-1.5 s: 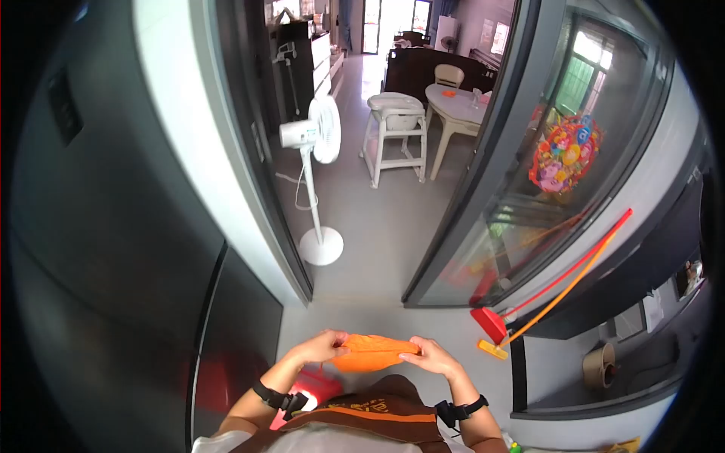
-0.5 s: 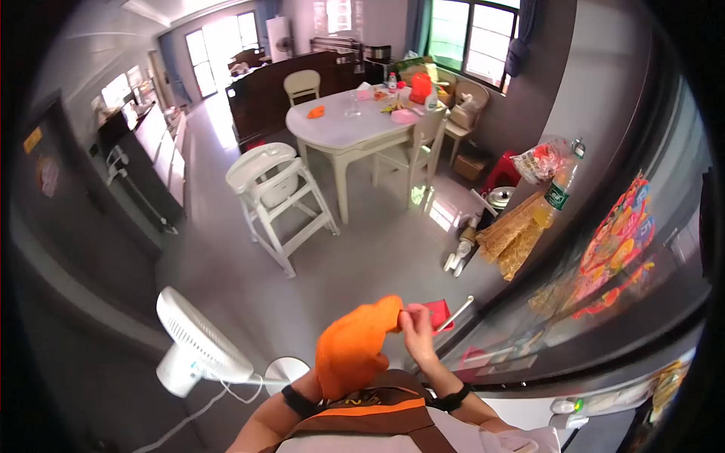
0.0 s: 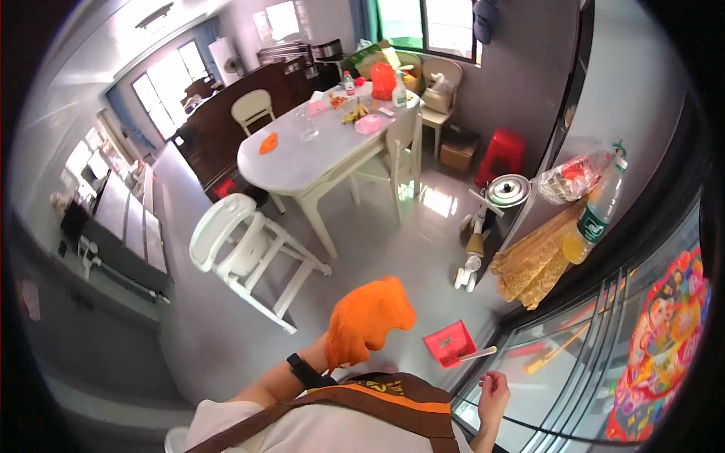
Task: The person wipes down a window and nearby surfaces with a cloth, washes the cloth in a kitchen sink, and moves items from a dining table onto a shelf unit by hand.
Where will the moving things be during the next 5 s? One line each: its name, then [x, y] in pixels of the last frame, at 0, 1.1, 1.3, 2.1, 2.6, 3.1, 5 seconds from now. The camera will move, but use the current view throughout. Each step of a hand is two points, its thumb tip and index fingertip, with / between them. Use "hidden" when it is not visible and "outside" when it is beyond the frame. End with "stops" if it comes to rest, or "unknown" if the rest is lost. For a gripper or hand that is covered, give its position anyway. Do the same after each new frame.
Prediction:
orange cleaning cloth: [367, 319] [483, 117] [484, 102] [471, 58] [459, 12] [441, 43] [423, 40]
left hand: [378, 302]/[388, 298] [447, 104]/[452, 102] [441, 89]/[445, 87] [449, 63]/[450, 63] [429, 39]/[427, 35] [425, 24]/[418, 20] [418, 29]/[415, 25]
right hand: [486, 373]/[486, 369] [472, 114]/[474, 114] [476, 103]/[478, 101] [465, 58]/[466, 58] [452, 19]/[452, 17] [437, 43]/[436, 43] [418, 38]/[418, 40]

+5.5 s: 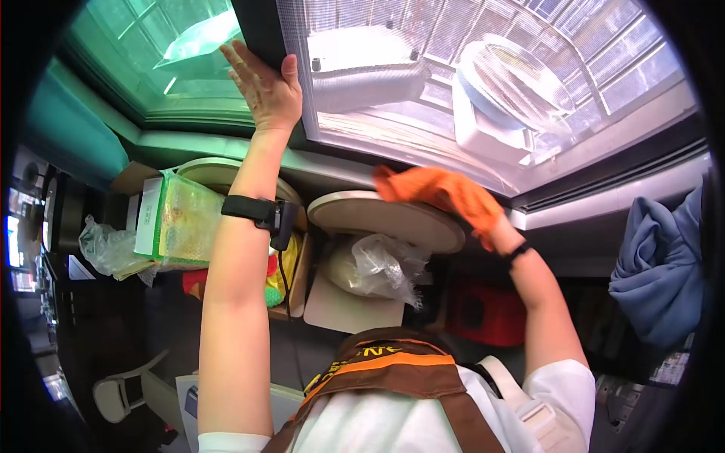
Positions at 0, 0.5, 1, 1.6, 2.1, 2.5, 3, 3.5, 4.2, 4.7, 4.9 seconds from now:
orange cleaning cloth: [444, 195] [365, 166] [621, 146] hidden hidden hidden [684, 123] hidden [502, 207] [337, 174] [430, 201]
left hand: [300, 53]/[234, 41] [298, 58]/[237, 48] [289, 59]/[234, 45] [282, 60]/[231, 46] [285, 62]/[233, 49] [285, 61]/[235, 49] [289, 56]/[240, 41] [294, 58]/[244, 45] [301, 60]/[249, 44] [303, 60]/[251, 44] [302, 59]/[257, 45]
right hand: [420, 205]/[413, 184] [400, 178]/[390, 167] [628, 139]/[632, 128] unknown

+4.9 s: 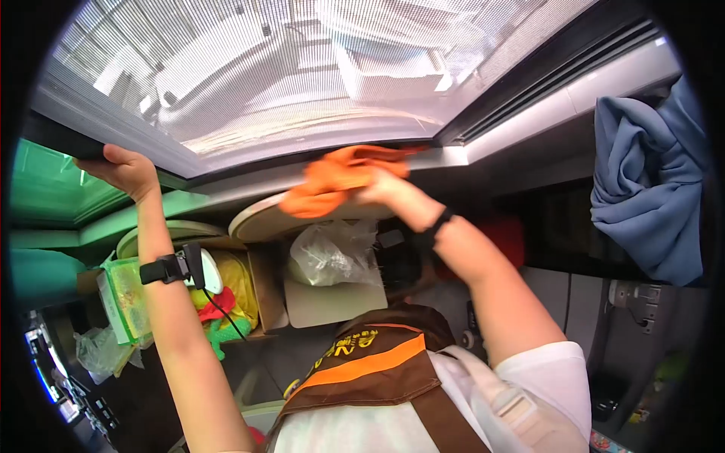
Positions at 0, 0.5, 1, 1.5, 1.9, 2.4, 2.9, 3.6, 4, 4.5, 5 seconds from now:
orange cleaning cloth: [340, 177] [457, 162] [343, 172] [321, 170] [254, 181] [148, 212] [147, 214] [137, 214] [312, 187] [396, 161] [152, 103]
long blue pleated curtain: [45, 277] [45, 277] [45, 277] [45, 277] [45, 277] [45, 277] [41, 296] hidden hidden hidden hidden
left hand: [108, 139]/[81, 147] [110, 141]/[88, 153] [107, 138]/[89, 159] [124, 125]/[99, 152] [127, 131]/[100, 155] [94, 212]/[80, 179] [52, 273]/[45, 266] [71, 321]/[61, 295] [86, 358]/[71, 328] [103, 378]/[87, 350] unknown
right hand: [338, 191]/[325, 178] [443, 148]/[453, 146] [344, 196]/[324, 174] [327, 190]/[307, 180] [259, 200]/[243, 190] [161, 224]/[153, 217] [148, 221]/[144, 216] [133, 232]/[138, 227] [323, 196]/[324, 199] [401, 155]/[400, 151] [138, 130]/[129, 108]

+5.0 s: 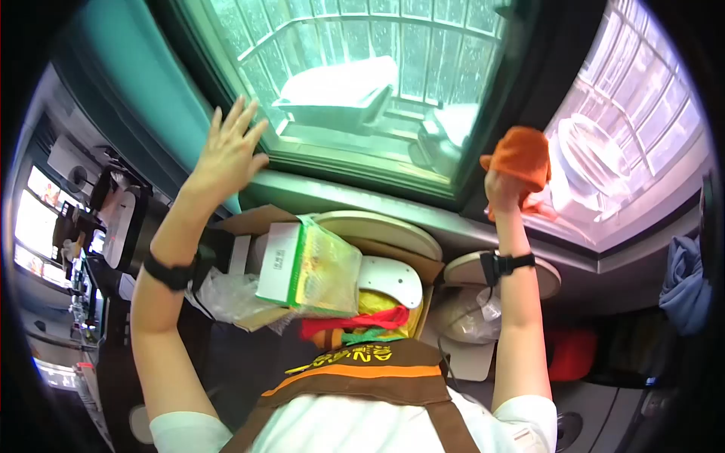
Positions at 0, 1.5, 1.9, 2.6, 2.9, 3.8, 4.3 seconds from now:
orange cleaning cloth: [521, 161] [284, 80] [294, 126] [309, 186] [320, 211] [348, 282] [369, 260]
green cardboard box with plastic wrap: [289, 270] [289, 270] [281, 285] [285, 288] [296, 284] [298, 291] [298, 285]
long blue pleated curtain: [130, 96] [188, 140] [266, 173] stops
left hand: [256, 146]/[262, 109] [235, 73]/[211, 52] [298, 281]/[282, 262] [336, 286]/[314, 266] [335, 279]/[312, 262] [229, 287]/[233, 285] [238, 278]/[242, 273]
right hand: [486, 161]/[494, 144] [245, 58]/[251, 37] [289, 145]/[287, 129] [299, 194]/[293, 185] [314, 204]/[312, 187] [349, 275]/[350, 263] [365, 246]/[371, 244]

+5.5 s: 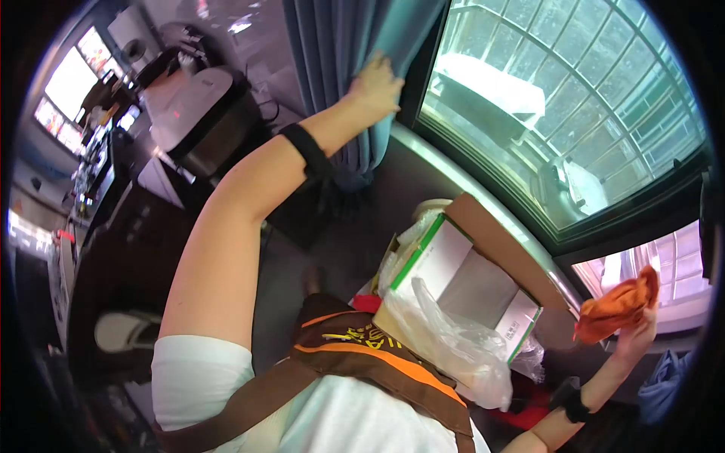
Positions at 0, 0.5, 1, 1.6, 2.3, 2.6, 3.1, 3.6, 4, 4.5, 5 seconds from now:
orange cleaning cloth: [615, 306] [529, 14] [450, 98] [404, 151] [434, 182] [462, 168] [437, 193] [322, 258] [307, 295] stops
green cactus toy in orange pot: [427, 324] [427, 324] [427, 324] [427, 324] [427, 324] [427, 324] [427, 324] [427, 324] [427, 324] [325, 336] [330, 337]
long blue pleated curtain: [349, 74] [342, 25] [318, 9] [294, 7] [314, 51] [329, 80] [323, 81] [350, 177] stops
left hand: [392, 107]/[399, 80] [371, 34]/[371, 1] [377, 30]/outside [384, 29]/outside [391, 35]/[388, 12] [394, 34]/[389, 10] [395, 41]/[391, 19] [328, 253]/[354, 255] [303, 282]/[308, 287] [294, 282]/[298, 284] [296, 284]/[302, 287]
right hand: [647, 304]/[650, 272] outside outside [392, 124]/[401, 117] [480, 175]/[488, 179] [458, 167]/[467, 170] [444, 170]/[447, 166] [343, 251]/[346, 244] [310, 328]/[308, 325] [316, 331]/[317, 337] [332, 332]/[331, 337]

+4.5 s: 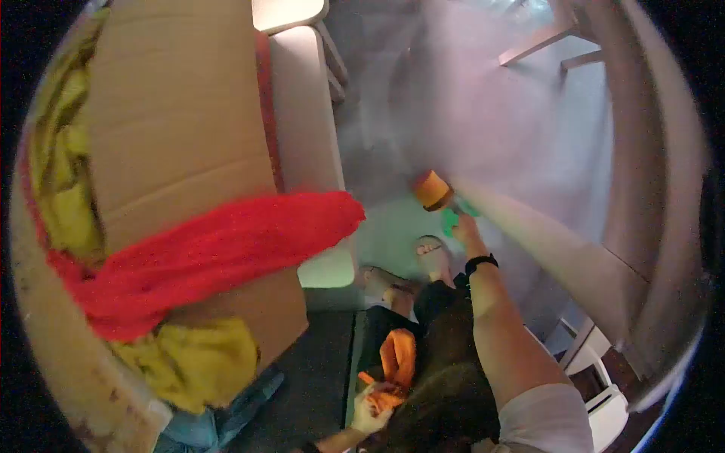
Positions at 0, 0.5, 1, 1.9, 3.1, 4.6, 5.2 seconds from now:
orange cleaning cloth: [393, 368] [392, 361] [362, 412] hidden hidden hidden hidden
left hand: [391, 401]/[390, 386] [391, 394]/[390, 379] [361, 428]/[355, 406] unknown
right hand: [450, 225]/[457, 213] [431, 221]/[443, 211] unknown

